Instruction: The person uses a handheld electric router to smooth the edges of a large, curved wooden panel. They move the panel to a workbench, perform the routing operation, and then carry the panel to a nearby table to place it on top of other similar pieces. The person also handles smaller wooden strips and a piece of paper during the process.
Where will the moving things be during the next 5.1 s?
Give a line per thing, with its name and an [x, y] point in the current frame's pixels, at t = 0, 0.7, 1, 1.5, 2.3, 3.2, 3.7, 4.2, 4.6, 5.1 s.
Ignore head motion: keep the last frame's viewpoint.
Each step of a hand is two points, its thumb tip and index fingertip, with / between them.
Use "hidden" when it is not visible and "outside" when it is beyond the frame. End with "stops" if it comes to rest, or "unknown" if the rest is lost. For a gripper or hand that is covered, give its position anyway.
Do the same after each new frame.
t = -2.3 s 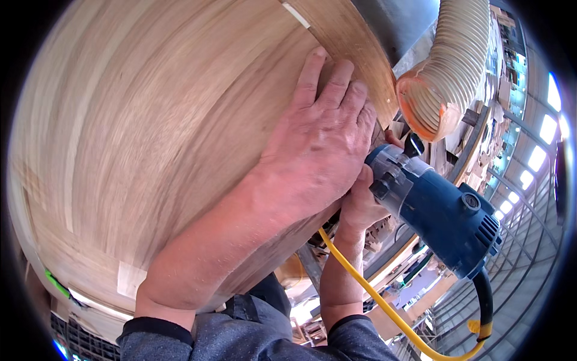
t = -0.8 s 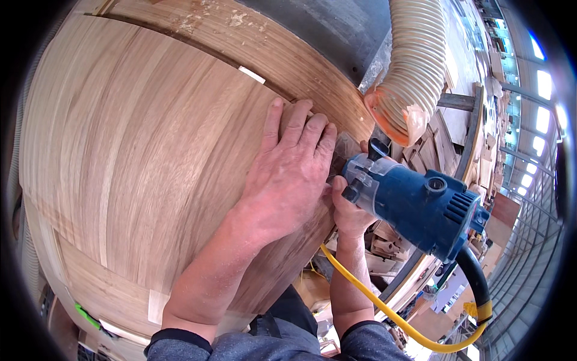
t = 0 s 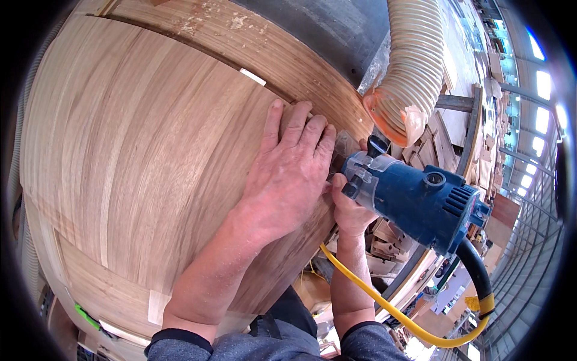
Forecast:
blue handheld electric router: [415, 199] [416, 196] [418, 191] [419, 184] [421, 182] [421, 170] [416, 161] [411, 148] [420, 180] [437, 269]
curved reddish wooden panel: [167, 158] [167, 157] [168, 158] [167, 158] [168, 159] [167, 159] [169, 161] [166, 159] [155, 176] [155, 176]
left hand: [328, 174]/[327, 127] [326, 172]/[328, 127] [326, 165]/[326, 127] [325, 161]/[328, 122] [329, 163]/[335, 120] [331, 156]/[330, 118] [324, 153]/[326, 115] [317, 152]/[316, 105] [305, 150]/[296, 87] [316, 146]/[312, 102]
right hand: [327, 175]/[378, 152] [335, 172]/[375, 147] [331, 170]/[380, 146] [333, 166]/[372, 139] [333, 165]/[369, 136] [331, 157]/[372, 125] [327, 153]/[354, 125] [313, 149]/[352, 109] [332, 156]/[382, 118] [388, 244]/[434, 222]

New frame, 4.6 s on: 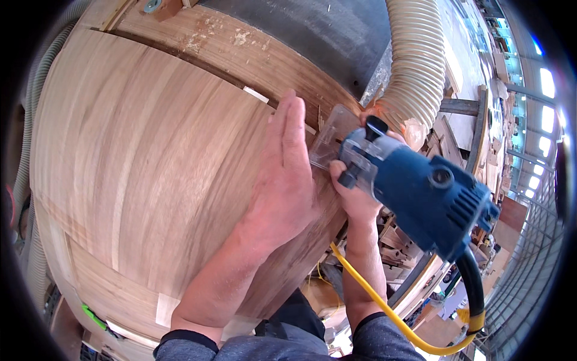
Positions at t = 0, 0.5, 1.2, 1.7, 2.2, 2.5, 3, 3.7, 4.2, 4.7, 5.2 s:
blue handheld electric router: [418, 191] [437, 278] [426, 285] [440, 296] [439, 307] [442, 313] [439, 304] [425, 292] [391, 299] [400, 297] hidden
curved reddish wooden panel: [176, 171] [176, 171] [176, 171] [176, 171] [176, 171] [176, 171] [176, 171] [176, 171] [176, 171] [176, 171] [167, 181]
left hand: [307, 164]/[296, 104] [318, 158]/[313, 117] [315, 141]/[305, 117] [452, 311]/[459, 287] [435, 326]/[450, 308] [435, 334]/[452, 317] [445, 311]/[434, 304] [419, 308]/[434, 293] [353, 283]/[355, 261] [343, 290]/[336, 271] [248, 298]/[223, 290]
right hand: [332, 170]/[381, 131] [388, 253]/[435, 231] [407, 274]/[431, 261] [425, 284]/[444, 274] [430, 297]/[448, 291] [435, 299]/[452, 296] [445, 295]/[460, 291] [427, 281]/[424, 277] [402, 298]/[397, 297] [413, 292]/[409, 290] [414, 248]/[411, 246]

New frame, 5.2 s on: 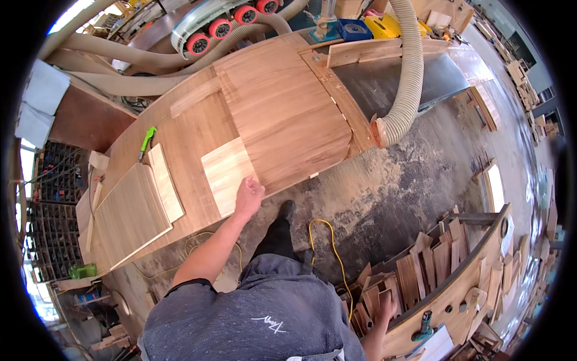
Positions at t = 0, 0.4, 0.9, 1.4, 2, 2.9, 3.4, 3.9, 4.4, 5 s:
curved reddish wooden panel: [284, 113] [282, 108] [287, 106] [284, 99] [241, 136] [146, 206] [147, 219] [138, 222] [135, 220] [122, 230]
left hand: [263, 188]/[254, 179] [267, 181]/[269, 182] [276, 168]/[277, 173] [259, 153]/[262, 163] [239, 218]/[235, 212] [133, 245]/[139, 241] [138, 250]/[147, 252] [115, 252]/[113, 260] [112, 252]/[113, 260] [104, 275]/[111, 285]
right hand: [388, 294]/[386, 295] [352, 170]/[359, 168] [358, 143]/[361, 146] [355, 126]/[355, 126] [317, 147]/[320, 137] [164, 143]/[168, 136] [158, 165]/[160, 154] [175, 182]/[181, 180] [168, 182]/[175, 180] [153, 188]/[166, 183]

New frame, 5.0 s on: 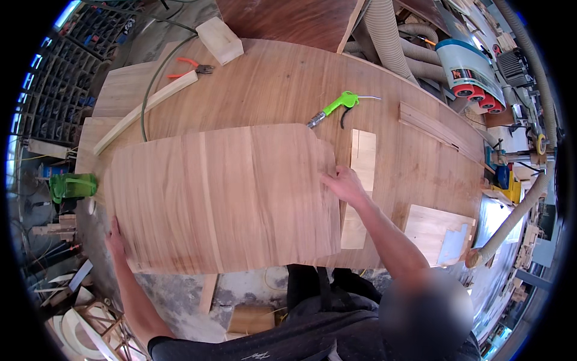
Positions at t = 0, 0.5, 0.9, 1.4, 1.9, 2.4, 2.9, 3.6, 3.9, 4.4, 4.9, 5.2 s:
curved reddish wooden panel: [221, 199] [217, 223] [285, 220] [405, 255] [438, 289] [465, 287] [470, 289] [480, 295] [487, 290] [489, 293] [488, 299] [487, 302]
left hand: [114, 218]/[116, 229] [115, 268]/[121, 269] [143, 224]/[145, 220] [265, 162]/[259, 157] [439, 181]/[415, 157] [482, 205]/[469, 192] [492, 216]/[483, 207] [503, 245]/[498, 236] [506, 245]/[501, 239] [508, 255]/[504, 249] [505, 264]/[502, 260] [503, 269]/[500, 265]
right hand: [322, 176]/[335, 178] [308, 173]/[319, 177] [375, 184]/[378, 179] [450, 282]/[442, 282] [438, 336]/[433, 333] [445, 344]/[441, 342] [448, 340]/[444, 339] [463, 330]/[458, 330] [474, 323]/[469, 324] [476, 322]/[470, 324] [480, 324]/[475, 326] [479, 326]/[473, 329]

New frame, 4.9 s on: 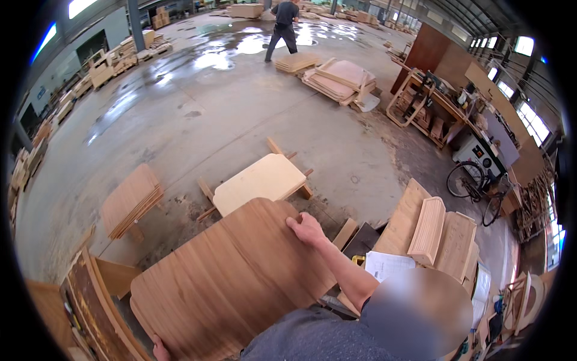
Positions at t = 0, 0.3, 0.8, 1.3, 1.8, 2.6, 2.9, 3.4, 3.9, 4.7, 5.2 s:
curved reddish wooden panel: [233, 282] [222, 235] [238, 213] [257, 179] [257, 183] [251, 187] [245, 190] stops
left hand: [156, 329]/[162, 330] [148, 279]/[154, 284] [175, 258]/[181, 270] [218, 225]/[221, 235] [232, 226]/[228, 233] [238, 227]/[229, 232] [272, 263]/[261, 272] [259, 278]/[248, 294] [248, 297]/[253, 303] [162, 268]/[165, 275] [136, 249]/[141, 256]
right hand: [289, 218]/[299, 218] [278, 181]/[295, 182] [289, 178]/[300, 183] [295, 155]/[301, 159] [296, 171]/[303, 167] [299, 181]/[304, 175] [290, 220]/[295, 220] [289, 238]/[288, 225] [239, 259]/[238, 250] [176, 226]/[182, 225] [153, 215]/[160, 213]

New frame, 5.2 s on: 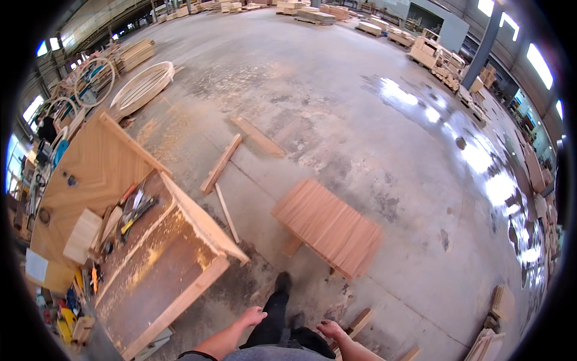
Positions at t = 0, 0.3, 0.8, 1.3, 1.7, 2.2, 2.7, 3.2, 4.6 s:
rounded reddish-brown wooden panel: [327, 226] [327, 226] [327, 226] [327, 226] [327, 226] [327, 226] [327, 226] [324, 223] [360, 263]
left hand: [266, 313]/[260, 309] [265, 271]/[260, 264] [231, 274]/[225, 266] [231, 270]/[225, 267] [231, 270]/[226, 268] [227, 271]/[224, 267] [222, 268]/[221, 263] [223, 271]/[221, 266] [321, 275]/[323, 278]
right hand: [315, 326]/[321, 323] [312, 304]/[314, 303] [308, 284]/[309, 286] [319, 293]/[317, 297] [307, 286]/[304, 289] [310, 291]/[314, 292] [326, 261]/[318, 269] [332, 259]/[327, 261] [378, 292]/[373, 292]

